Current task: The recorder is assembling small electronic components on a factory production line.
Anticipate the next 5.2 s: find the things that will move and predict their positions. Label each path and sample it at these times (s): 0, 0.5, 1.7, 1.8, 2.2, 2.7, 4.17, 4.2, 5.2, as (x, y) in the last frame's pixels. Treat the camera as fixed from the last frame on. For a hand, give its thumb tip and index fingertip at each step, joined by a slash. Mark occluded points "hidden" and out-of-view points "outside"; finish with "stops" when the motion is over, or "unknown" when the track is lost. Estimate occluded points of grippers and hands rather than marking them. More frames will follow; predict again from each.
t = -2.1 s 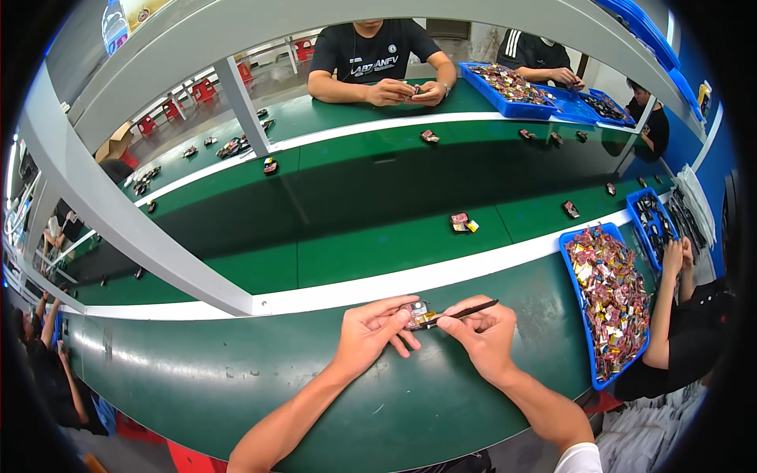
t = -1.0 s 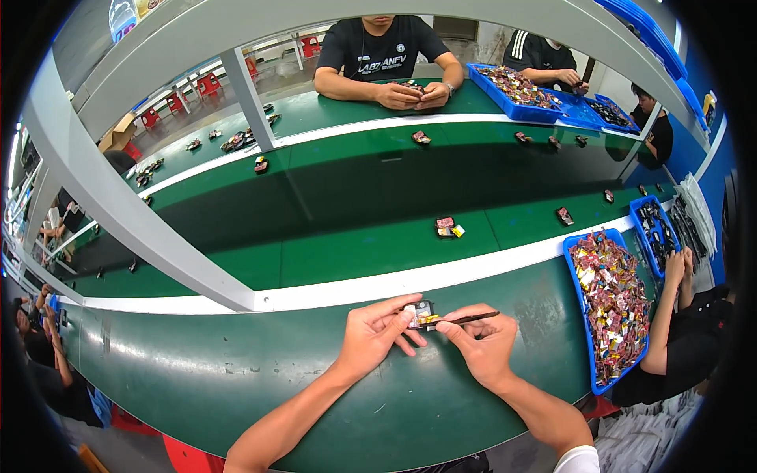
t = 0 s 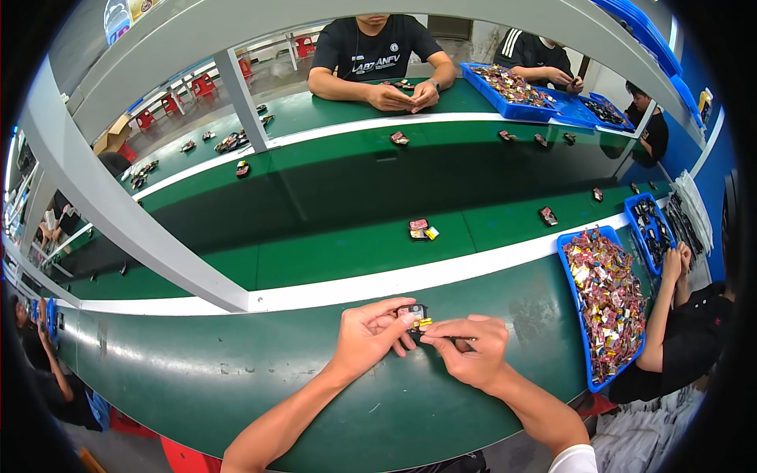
black tweezers: (452, 338) (448, 337) (450, 305) (451, 302) (457, 305) stops
small black electronic module with battery: (415, 319) (416, 315) (282, 241) stops
small black electronic module with battery: (420, 229) (420, 229) (402, 264) (409, 283) (425, 306) stops
left hand: (407, 316)/(415, 301) (395, 304)/(399, 292) (387, 249)/(381, 251) (391, 268)/(391, 268) (412, 295)/(411, 294) (410, 296)/(409, 291) (411, 300)/(422, 291) stops
right hand: (428, 335)/(432, 333) (426, 327)/(430, 326) (437, 310)/(442, 306) (436, 309)/(440, 304) (444, 306)/(452, 301) (444, 307)/(450, 301) (441, 312)/(447, 306) stops

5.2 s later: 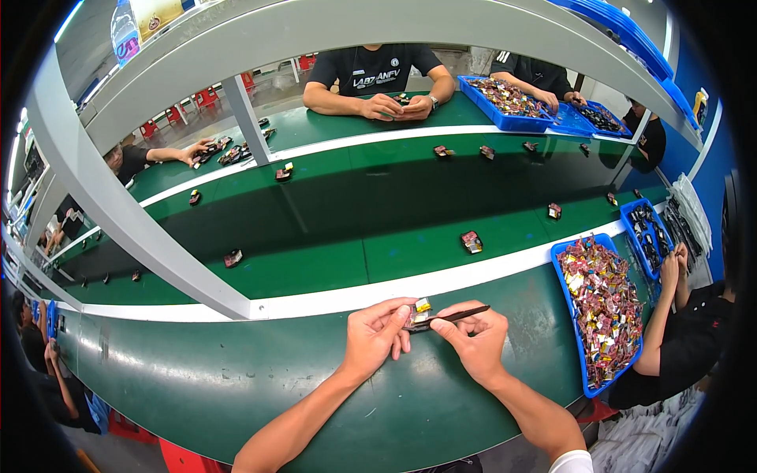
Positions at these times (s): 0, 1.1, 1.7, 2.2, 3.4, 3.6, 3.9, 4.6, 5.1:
black tweezers: (454, 316) (451, 332) (445, 337) (444, 320) (454, 308) (456, 310) (454, 311) (457, 308) (460, 310)
small black electronic module with battery: (419, 316) (406, 320) (412, 323) (301, 233) (270, 246) stops
small black electronic module with battery: (472, 242) (472, 242) (472, 242) (472, 242) (421, 307) (415, 310) stops
left hand: (406, 310)/(416, 301) (413, 313)/(419, 302) (412, 313)/(415, 304) (296, 227)/(285, 224) (403, 295)/(403, 292) (405, 300)/(407, 297) (408, 302)/(411, 300) (412, 308)/(415, 301) (412, 305)/(417, 299)
right hand: (435, 322)/(441, 315) (430, 332)/(437, 328) (426, 334)/(433, 333) (429, 321)/(437, 315) (440, 313)/(446, 305) stops

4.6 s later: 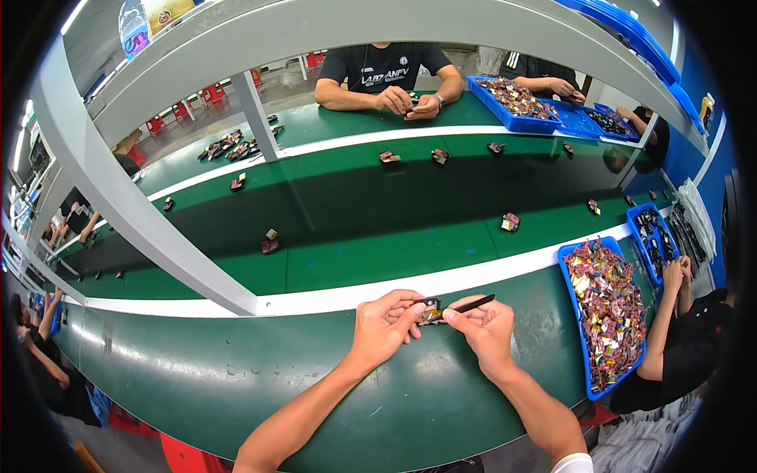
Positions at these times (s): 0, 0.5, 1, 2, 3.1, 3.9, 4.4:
black tweezers: (465, 307) (468, 310) (467, 317) (462, 321) (451, 341) (446, 327) (446, 324)
small black electronic module with battery: (428, 311) (429, 313) (427, 310) (426, 313) (428, 317) (335, 244) (335, 244)
small black electronic module with battery: (510, 222) (510, 222) (510, 222) (510, 222) (510, 222) (510, 222) (462, 244)
left hand: (420, 307)/(423, 300) (420, 304)/(425, 299) (419, 303)/(424, 297) (417, 302)/(423, 298) (420, 308)/(422, 300) (422, 215)/(425, 213) (430, 229)/(430, 226)
right hand: (449, 311)/(452, 307) (449, 317)/(455, 309) (446, 319)/(452, 314) (441, 323)/(447, 318) (433, 331)/(433, 333) (431, 325)/(439, 323) (430, 323)/(440, 319)

